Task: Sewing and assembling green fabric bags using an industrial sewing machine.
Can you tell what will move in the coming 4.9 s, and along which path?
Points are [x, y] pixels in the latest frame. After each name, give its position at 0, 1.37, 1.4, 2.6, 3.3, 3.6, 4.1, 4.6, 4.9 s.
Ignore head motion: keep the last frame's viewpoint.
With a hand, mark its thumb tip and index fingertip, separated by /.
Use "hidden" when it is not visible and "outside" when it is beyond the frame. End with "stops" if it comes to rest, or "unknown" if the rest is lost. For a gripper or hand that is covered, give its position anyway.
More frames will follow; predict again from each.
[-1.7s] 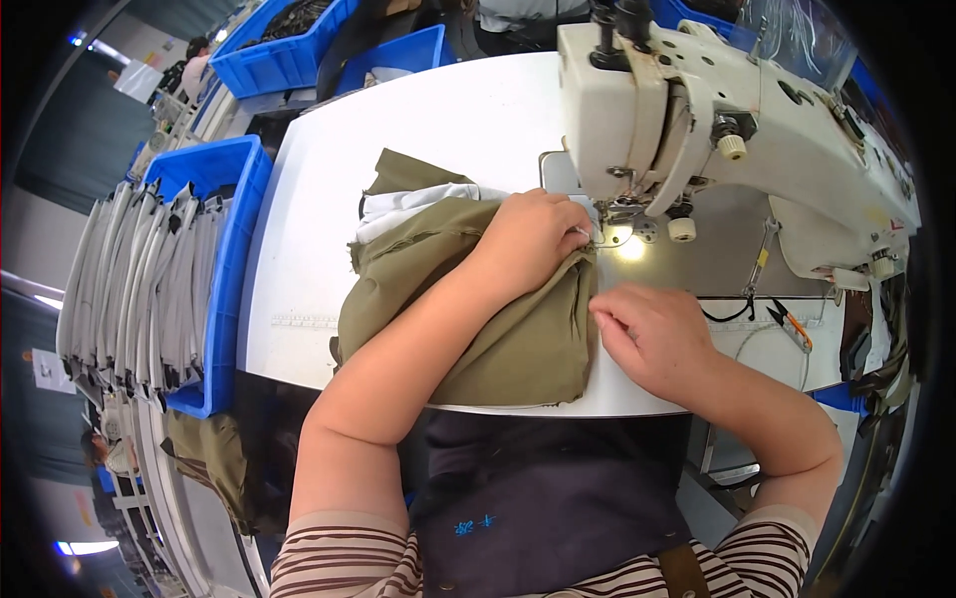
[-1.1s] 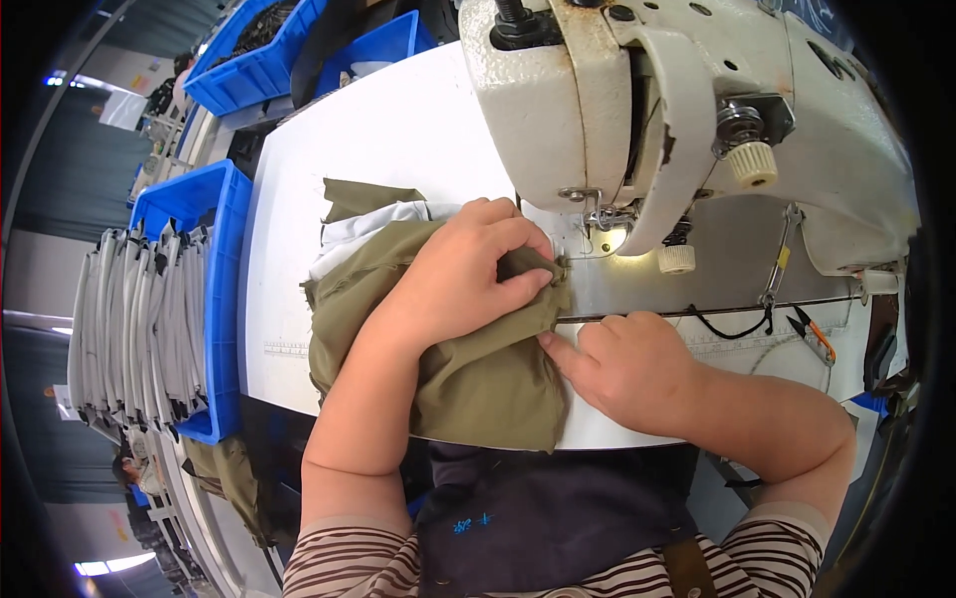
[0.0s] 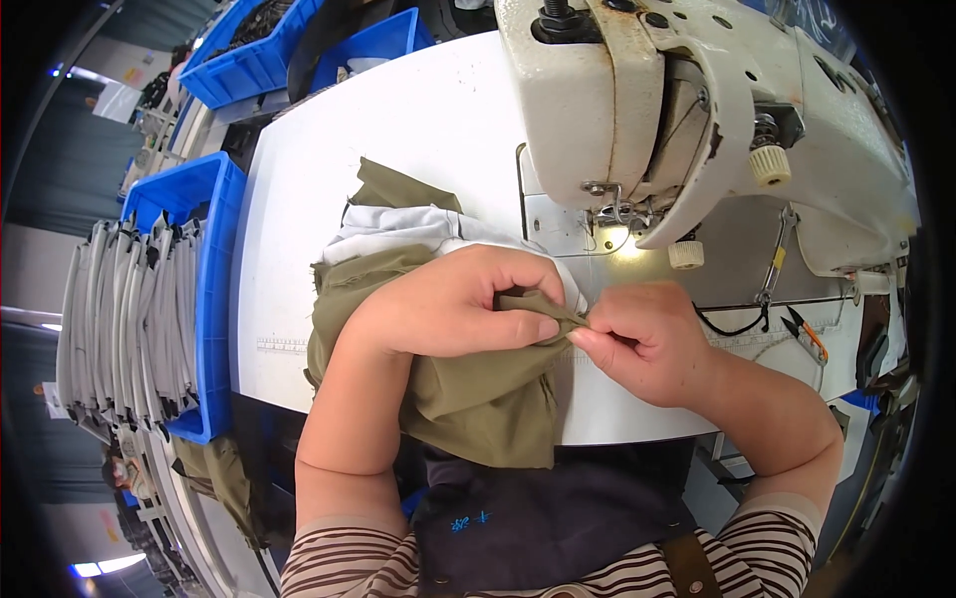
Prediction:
olive green zippered fabric bag: [445, 332] [443, 335] [443, 334] [457, 316] [450, 307] [456, 296] [461, 289] stops
left hand: [543, 327]/[554, 316] [545, 307]/[545, 288] [543, 301]/[541, 284] [559, 250]/[553, 235] [562, 241]/[550, 221] [576, 224]/[566, 202] [576, 212]/[567, 190] stops
right hand: [574, 341]/[602, 343] [621, 309]/[596, 284] [621, 309]/[594, 280] [615, 337]/[581, 304] [620, 318]/[590, 289] [619, 304]/[597, 277] [618, 299]/[597, 264] stops

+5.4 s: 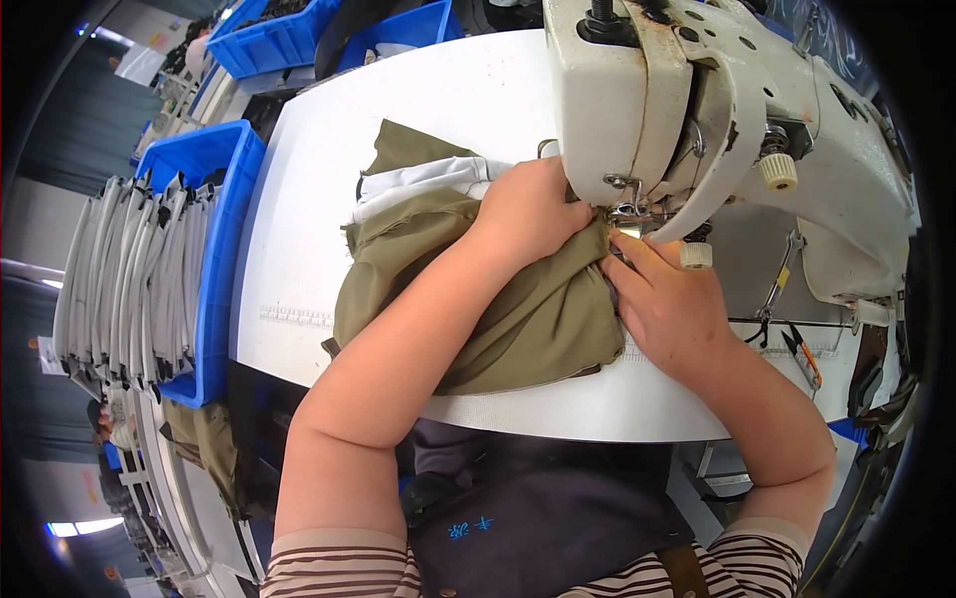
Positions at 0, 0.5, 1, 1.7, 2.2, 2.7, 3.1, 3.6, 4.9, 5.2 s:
olive green zippered fabric bag: [475, 275] [480, 271] [477, 267] [470, 271] [374, 370] [404, 355] [424, 336] [346, 370] [351, 380] [354, 425]
left hand: [587, 208]/[580, 186] [588, 200]/[585, 177] [589, 207]/[591, 181] [585, 214]/[575, 193] [423, 292]/[401, 286] [342, 416]/[317, 416] [368, 411]/[425, 376] [330, 401]/[325, 360] [358, 399]/[377, 340] [399, 422]/[399, 345]
right hand: [627, 298]/[611, 261] [628, 297]/[610, 257] [625, 297]/[608, 266] [621, 287]/[607, 259] [582, 306]/[572, 284] [485, 284]/[484, 290] [447, 254]/[456, 255] [352, 392]/[347, 330] [425, 452]/[345, 436] [385, 494]/[314, 450]

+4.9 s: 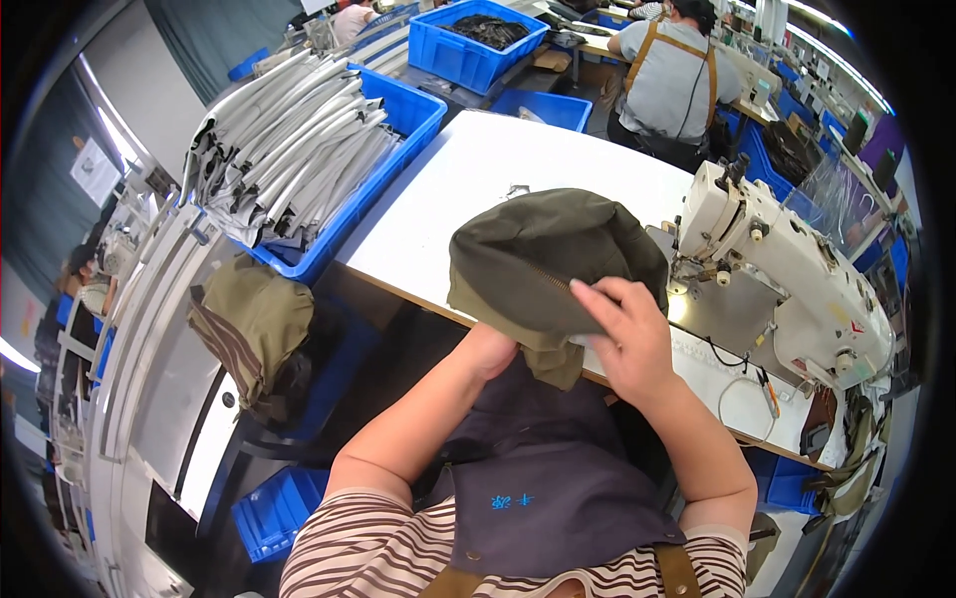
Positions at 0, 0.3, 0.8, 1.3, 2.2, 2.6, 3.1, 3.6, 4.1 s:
olive green zippered fabric bag: [556, 277] [553, 300] [530, 382] [540, 429] [540, 305] [526, 288] [520, 274] [583, 275] [597, 265]
left hand: [543, 296]/[553, 274] [568, 316]/[575, 278] [560, 370]/[570, 343] [518, 426]/[547, 394] [539, 300]/[565, 268] [532, 266]/[557, 233] [530, 219]/[543, 198] [536, 246]/[511, 194] [638, 349]/[652, 333]
right hand: [587, 333]/[575, 289] [576, 337]/[566, 282] [564, 435]/[564, 400] [595, 496]/[633, 454] [592, 374]/[587, 355] [634, 325]/[640, 287] [559, 396]/[563, 377] [646, 342]/[636, 320] [666, 296]/[687, 257]

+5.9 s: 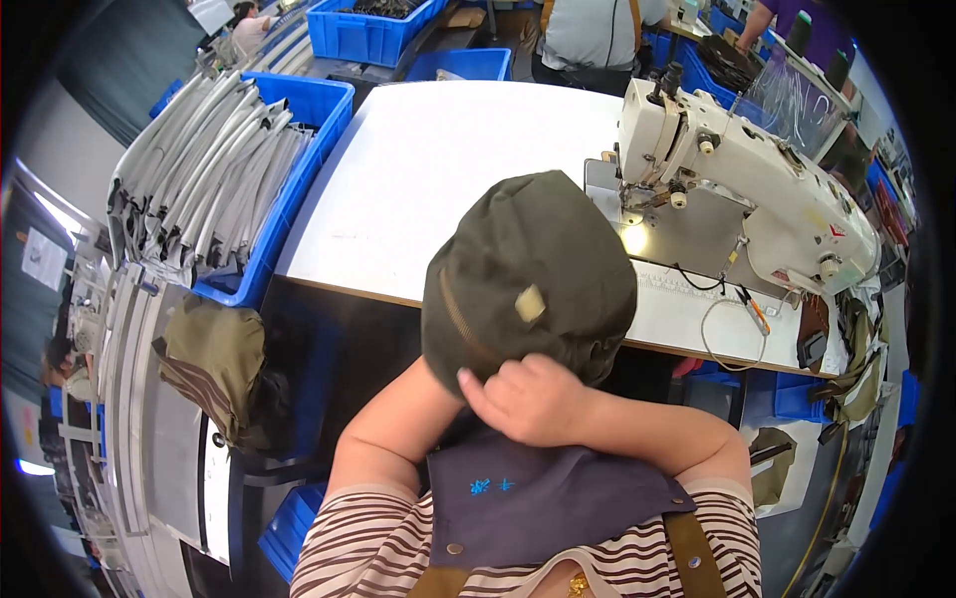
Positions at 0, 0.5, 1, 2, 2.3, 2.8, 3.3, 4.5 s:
olive green zippered fabric bag: [530, 284] [514, 286] [531, 310] [612, 296] [621, 268] [641, 262] [618, 304] [625, 303]
right hand: [500, 393]/[473, 371] [590, 304]/[611, 252] [622, 288]/[644, 306] [672, 282]/[657, 263] [599, 411]/[605, 402] [674, 272]/[674, 232] [672, 320]/[642, 296] [696, 317]/[694, 296]

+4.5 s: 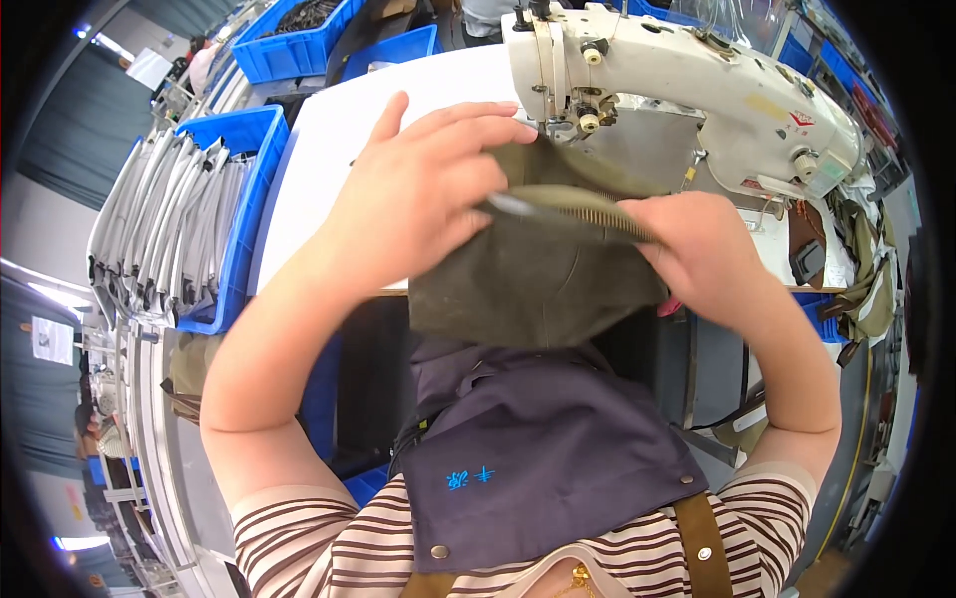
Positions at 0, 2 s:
olive green zippered fabric bag: [535, 247] [649, 261]
left hand: [473, 214]/[478, 204] [536, 267]/[594, 243]
right hand: [633, 247]/[627, 224] [586, 411]/[585, 384]

